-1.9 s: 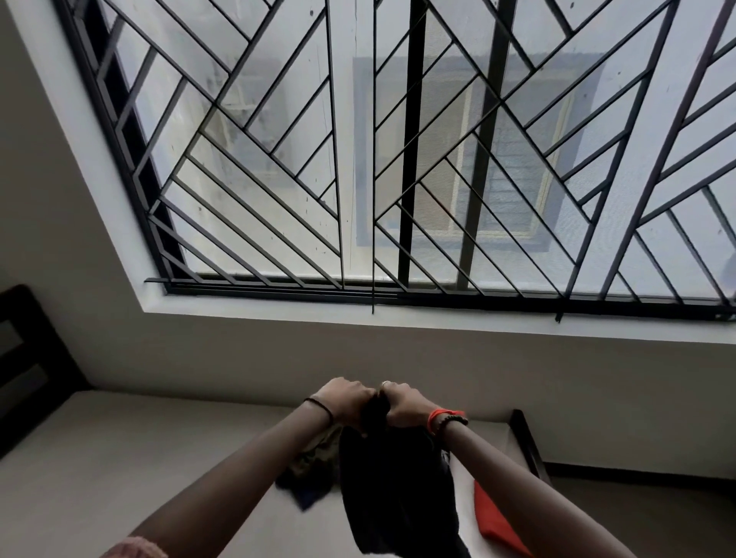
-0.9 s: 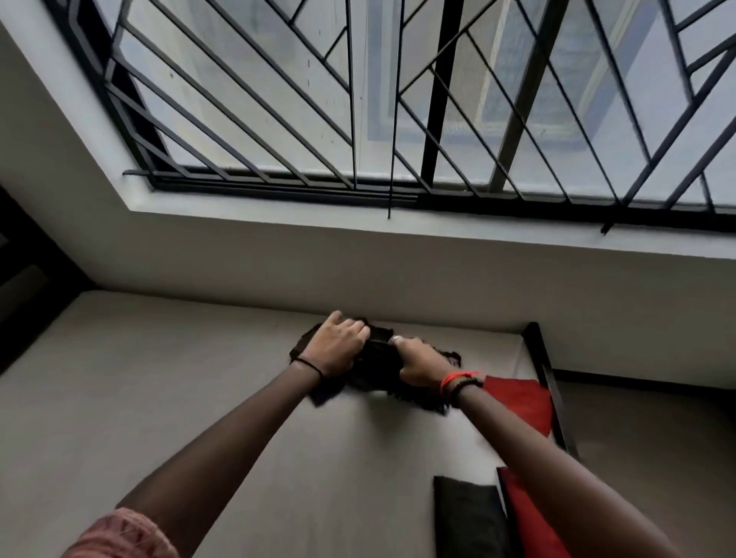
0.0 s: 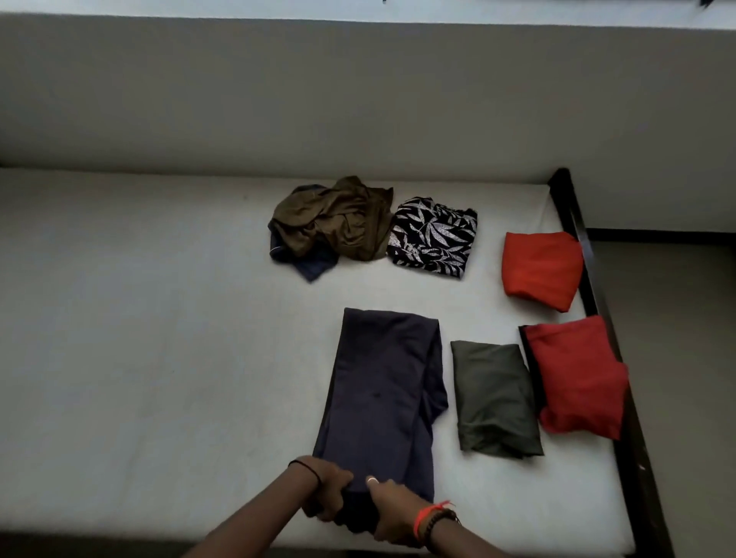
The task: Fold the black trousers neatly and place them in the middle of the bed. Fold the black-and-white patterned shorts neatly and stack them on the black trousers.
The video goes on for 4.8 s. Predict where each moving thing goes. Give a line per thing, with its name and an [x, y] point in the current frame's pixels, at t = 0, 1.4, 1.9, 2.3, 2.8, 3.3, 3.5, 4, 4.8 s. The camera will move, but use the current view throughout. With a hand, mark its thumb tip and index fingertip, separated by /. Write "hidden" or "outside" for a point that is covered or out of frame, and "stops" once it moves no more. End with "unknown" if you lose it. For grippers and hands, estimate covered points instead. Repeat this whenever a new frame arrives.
black trousers: [382, 408] [384, 368] [385, 372] [385, 372] [382, 375] [394, 397] [398, 406] [390, 403] [390, 403]
left hand: [322, 512]/[338, 493] [369, 342]/[368, 320] [377, 363]/[371, 340] [362, 362]/[348, 338] [357, 374]/[343, 368] [367, 398]/[355, 387] [369, 407]/[357, 397] [354, 374]/[340, 374] [371, 285]/[371, 293]
right hand: [381, 525]/[370, 472] [392, 341]/[400, 321] [387, 358]/[398, 331] [408, 360]/[436, 341] [411, 379]/[427, 383] [427, 392]/[440, 393] [431, 400]/[444, 398] [448, 390]/[459, 385] [448, 294]/[447, 293]

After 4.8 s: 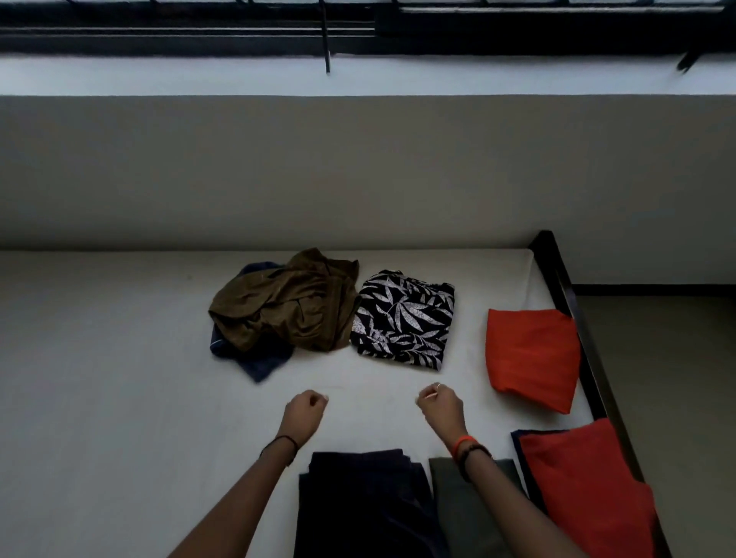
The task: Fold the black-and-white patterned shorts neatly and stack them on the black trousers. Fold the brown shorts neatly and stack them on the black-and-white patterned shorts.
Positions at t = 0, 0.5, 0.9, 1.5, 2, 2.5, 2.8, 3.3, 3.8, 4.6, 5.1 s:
black-and-white patterned shorts: [403, 319] [403, 318] [405, 316] [405, 359] [393, 422] [375, 547] [374, 550] [367, 510] stops
left hand: [324, 398]/[326, 406] [359, 337]/[353, 342] [363, 335]/[360, 333] [368, 374]/[365, 372] [347, 447]/[347, 453] outside [326, 530]/[334, 531] [317, 536]/[290, 498] outside/[347, 509] [274, 337]/[278, 319] [270, 317]/[273, 309]
right hand: [421, 403]/[420, 403] [436, 340]/[446, 350] [425, 330]/[429, 333] [440, 368]/[440, 360] [437, 436]/[438, 413] outside/[417, 534] [415, 515]/[418, 512] [415, 534]/[427, 502] [384, 537]/[393, 489] [338, 339]/[337, 338] [316, 324]/[327, 323]

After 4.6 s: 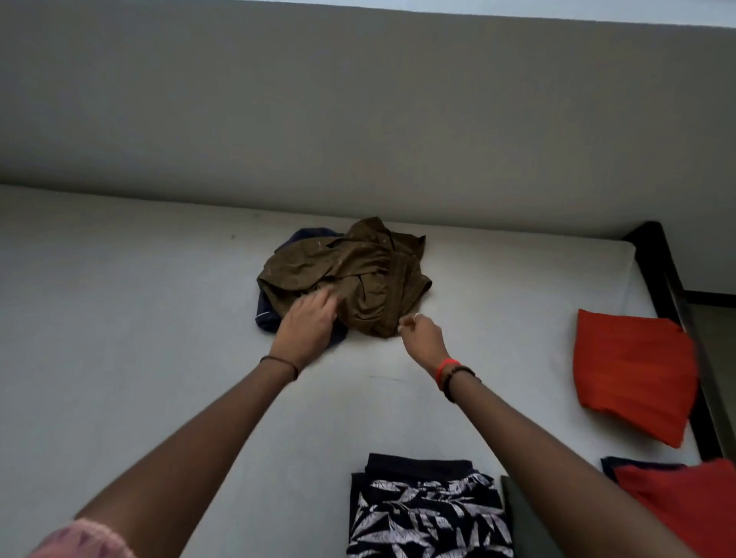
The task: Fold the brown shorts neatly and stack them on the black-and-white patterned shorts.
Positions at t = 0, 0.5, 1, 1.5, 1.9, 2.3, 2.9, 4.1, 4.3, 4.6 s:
brown shorts: [348, 276] [348, 274] [354, 276] [407, 259] hidden hidden hidden hidden hidden hidden
left hand: [331, 318]/[336, 297] [326, 294]/[328, 284] [314, 292]/[315, 288] [355, 152]/[355, 170] unknown
right hand: [404, 329]/[401, 327] [376, 306]/[385, 307] [389, 263]/[394, 257] outside unknown

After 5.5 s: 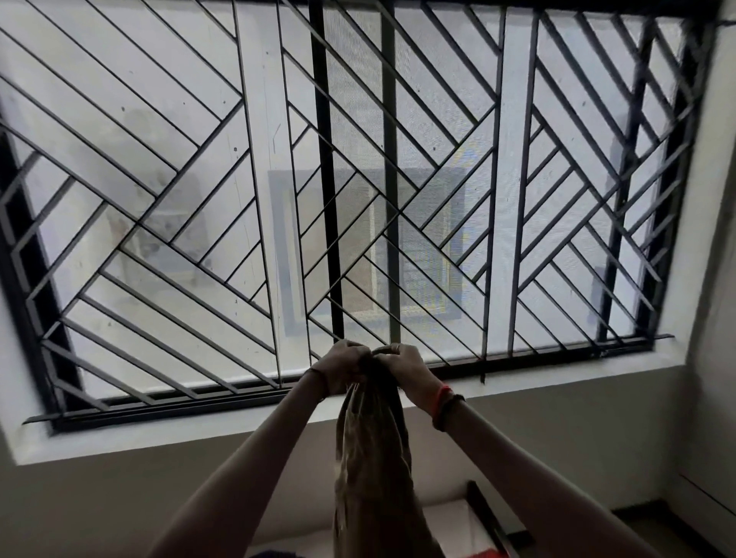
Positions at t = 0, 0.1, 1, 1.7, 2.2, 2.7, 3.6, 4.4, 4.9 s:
brown shorts: [377, 466] [376, 464] [389, 452] [362, 446] [371, 506] outside outside outside outside
left hand: [368, 358]/[370, 362] [367, 351]/[369, 361] [351, 411]/[355, 388] [367, 393]/[351, 390] [341, 448]/[340, 442] [344, 528]/[338, 530] outside outside outside
right hand: [371, 362]/[369, 359] [365, 365]/[363, 362] [383, 347]/[384, 341] [384, 406]/[392, 391] [382, 443]/[386, 436] [390, 524]/[394, 514] outside outside outside

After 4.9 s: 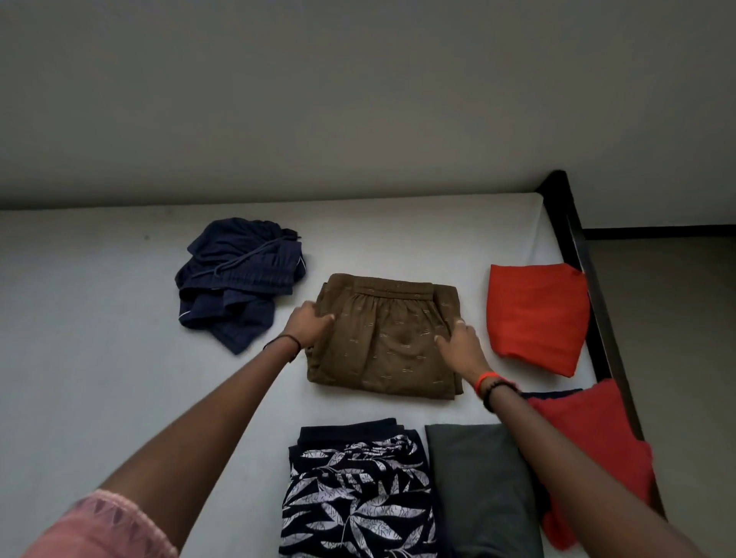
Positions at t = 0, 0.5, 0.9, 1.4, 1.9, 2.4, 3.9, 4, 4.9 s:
brown shorts: [384, 336] [388, 335] [388, 337] [389, 357] [385, 341] [380, 342] [369, 394] [365, 430] [358, 502]
left hand: [333, 314]/[318, 308] [337, 338]/[315, 344] [338, 333]/[333, 330] [311, 370]/[320, 375] [309, 329]/[310, 332] [312, 339]/[314, 330] [353, 403]/[360, 394] [352, 423]/[360, 420] outside/[340, 510]
right hand: [439, 338]/[453, 323] [432, 346]/[457, 352] [432, 351]/[439, 351] [457, 390]/[449, 391] [477, 335]/[480, 334] [401, 352]/[397, 330] [373, 446]/[366, 408] [375, 491]/[365, 442] [375, 520]/[361, 469]

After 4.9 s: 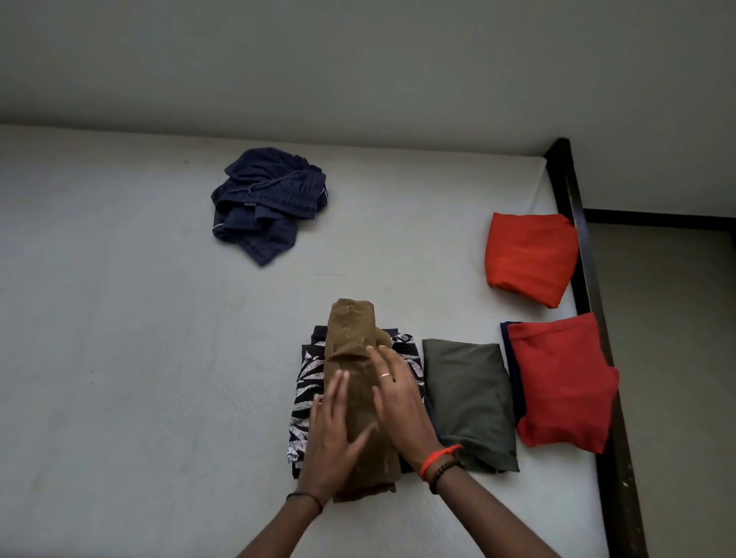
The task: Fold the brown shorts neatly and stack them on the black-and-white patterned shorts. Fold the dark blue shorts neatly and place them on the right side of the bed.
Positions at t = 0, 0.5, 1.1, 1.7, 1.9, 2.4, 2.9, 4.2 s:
brown shorts: [359, 397] [371, 379] [371, 379] [371, 379] [371, 379] [371, 379] [371, 379] hidden
dark blue shorts: [268, 201] [268, 201] [268, 201] [268, 201] [268, 201] [268, 197] [259, 180] hidden
left hand: [380, 427]/[348, 375] [386, 490]/[361, 410] [299, 353]/[294, 338] [240, 252]/[246, 257] [238, 230]/[244, 224] [270, 206]/[259, 190] [245, 204]/[242, 183] unknown
right hand: [377, 387]/[369, 345] [379, 392]/[359, 329] [377, 296]/[378, 294] [331, 240]/[332, 240] [327, 220]/[319, 218] [296, 208]/[302, 207] [294, 147]/[312, 135] unknown

